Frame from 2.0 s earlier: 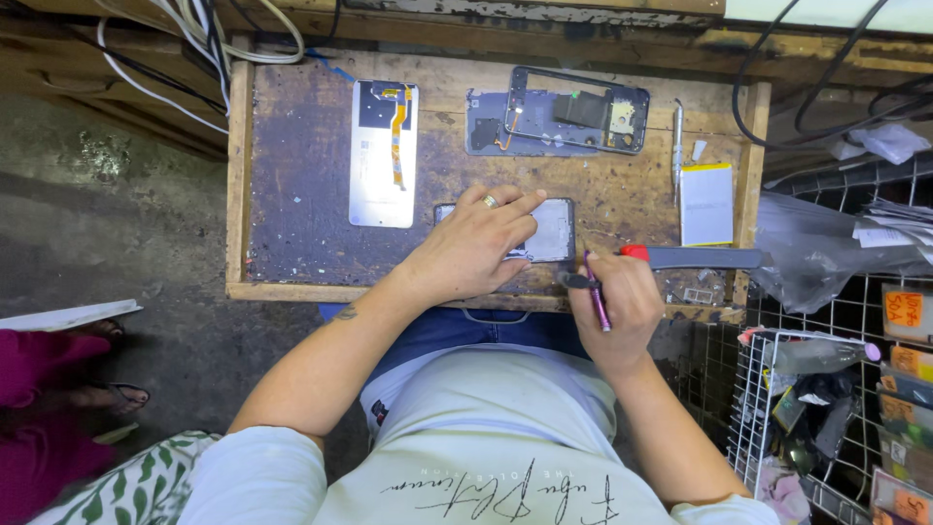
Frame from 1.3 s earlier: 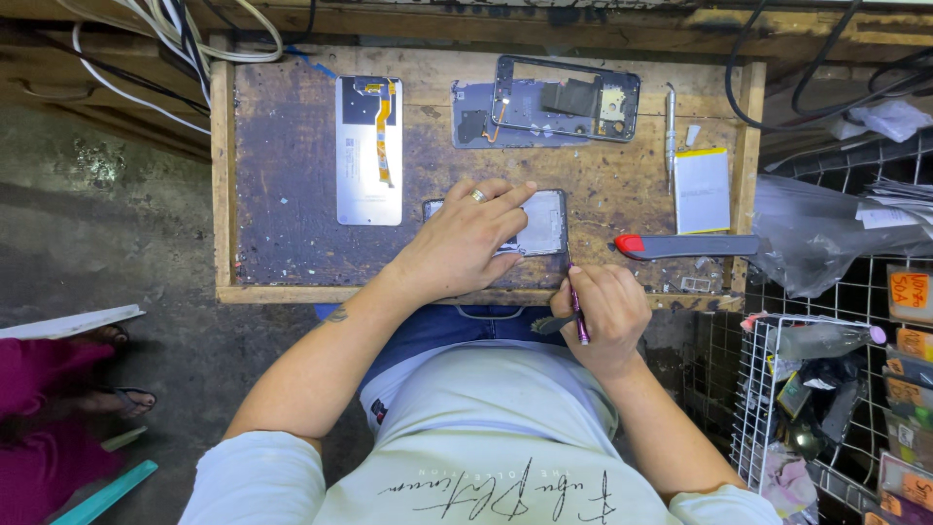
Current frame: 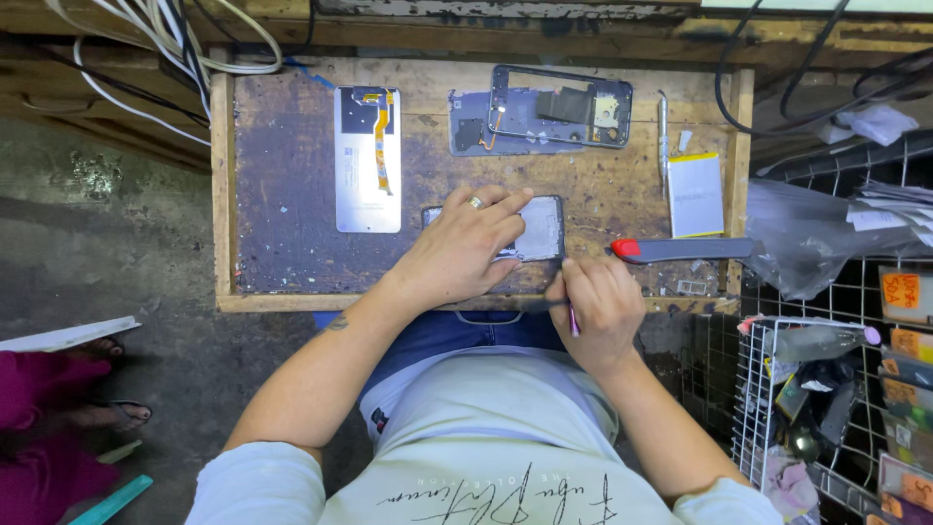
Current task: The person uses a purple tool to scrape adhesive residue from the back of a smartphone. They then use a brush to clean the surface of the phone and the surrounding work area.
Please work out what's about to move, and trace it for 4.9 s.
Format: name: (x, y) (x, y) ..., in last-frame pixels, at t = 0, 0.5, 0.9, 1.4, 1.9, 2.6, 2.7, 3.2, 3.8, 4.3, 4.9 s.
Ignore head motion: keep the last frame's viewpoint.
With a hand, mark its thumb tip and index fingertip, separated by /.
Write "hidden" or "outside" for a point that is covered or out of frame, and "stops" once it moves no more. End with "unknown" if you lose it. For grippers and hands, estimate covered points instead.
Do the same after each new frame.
purple scraping tool: (570, 303) (570, 289) (569, 279) (570, 268) (572, 281) (570, 262) (572, 262) (585, 256) (615, 237) (557, 215) (563, 227)
black and orange toothbrush: (586, 299) (587, 281) (582, 272) (587, 261) (588, 273) (589, 257) (591, 258) (610, 259) (633, 248) (561, 213) (570, 213)
right hand: (560, 280)/(566, 263) (559, 271)/(564, 252) (557, 255)/(563, 241) (557, 252)/(563, 240) (555, 255)/(563, 241) (556, 243)/(563, 232) (556, 238)/(564, 227) (564, 233)/(568, 219) (592, 220)/(596, 197) (558, 213)/(552, 199) (559, 214)/(553, 195)

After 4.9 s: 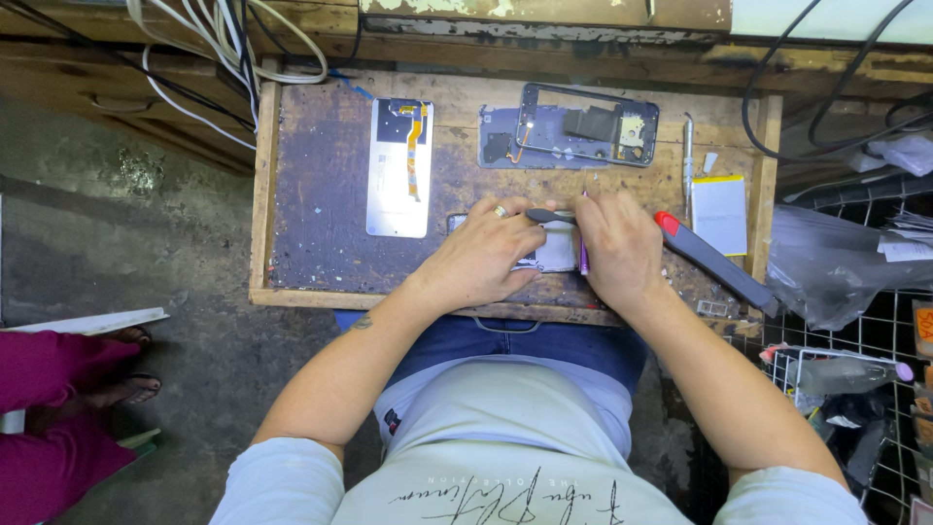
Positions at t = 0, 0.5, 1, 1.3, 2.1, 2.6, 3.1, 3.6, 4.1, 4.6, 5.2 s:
purple scraping tool: (583, 239) (676, 308) (665, 280) (664, 212) hidden hidden (642, 274) stops
black and orange toothbrush: (590, 226) (690, 301) (686, 282) (664, 240) (625, 268) (621, 249) (603, 246) (600, 239) (655, 263) (593, 249) (676, 301)
right hand: (579, 226)/(574, 208) (673, 298)/(665, 268) (663, 266)/(663, 241) (630, 219)/(630, 217) (592, 256)/(604, 248) (601, 231)/(612, 238) (583, 236)/(592, 234) (576, 229)/(591, 231) (638, 242)/(645, 248) (574, 240)/(587, 241) (641, 283)/(650, 295)

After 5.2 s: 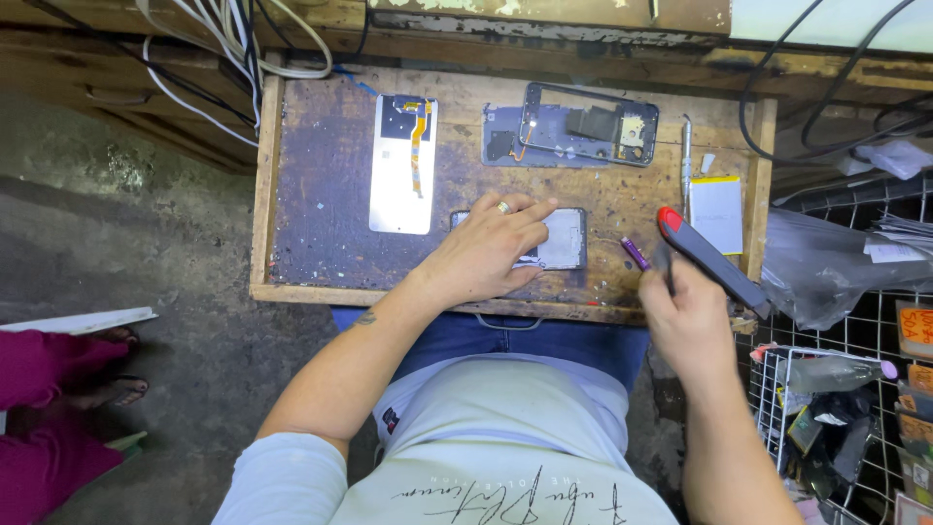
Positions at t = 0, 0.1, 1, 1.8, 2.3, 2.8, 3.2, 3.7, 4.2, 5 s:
black and orange toothbrush: (675, 299) (668, 327) (701, 268) (632, 273) (618, 242) (676, 314) (612, 266) (594, 277) (617, 282) (661, 289)
left hand: (533, 278)/(534, 247) (533, 275)/(535, 244) (533, 278)/(536, 246) (530, 274)/(536, 242) (528, 277)/(533, 245) (525, 282)/(531, 250) (524, 280)/(533, 217) (514, 283)/(534, 223) (512, 280)/(534, 221) (520, 277)/(534, 220)
right hand: (641, 281)/(650, 293) (636, 317)/(640, 306) (676, 238)/(670, 252) (630, 262)/(601, 234) (624, 238)/(598, 211) (652, 299)/(672, 280) (606, 273)/(589, 237) (595, 294)/(558, 266) (623, 290)/(589, 264) (648, 299)/(644, 271)

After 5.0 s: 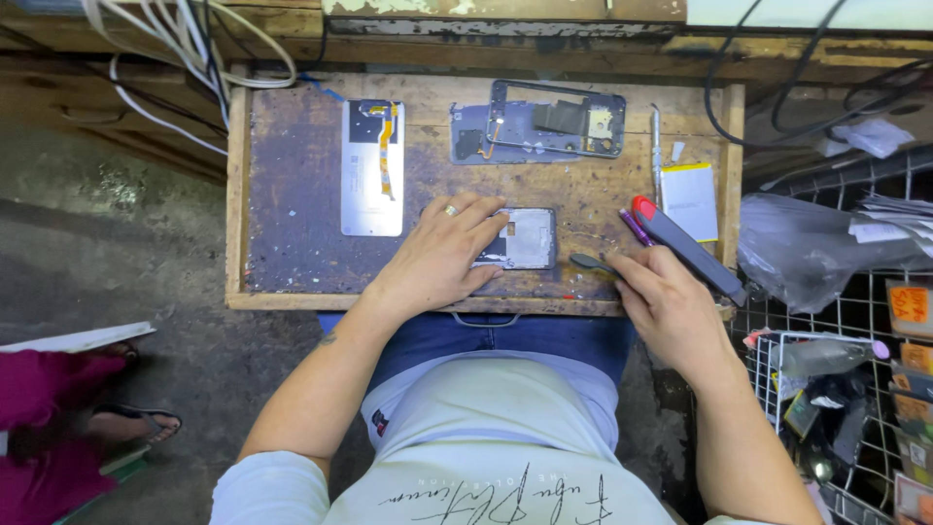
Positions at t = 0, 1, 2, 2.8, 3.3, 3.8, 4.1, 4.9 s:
purple scraping tool: (640, 233) (697, 267) (702, 266) (741, 247) (618, 305) (572, 293) (577, 288) (574, 277)
black and orange toothbrush: (634, 280) (705, 292) (686, 257) (727, 244) (714, 246) stops
smartphone body with silver plate: (488, 238) (493, 260) (488, 276) stops
left hand: (496, 274)/(506, 216) (498, 297)/(511, 244) (496, 315)/(509, 261) stops
right hand: (625, 290)/(619, 263) (655, 271)/(663, 262) (670, 261)/(690, 240) (715, 237)/(727, 221) (607, 292)/(608, 270) (572, 282)/(575, 265) (576, 280)/(582, 266) (575, 274)/(576, 261)

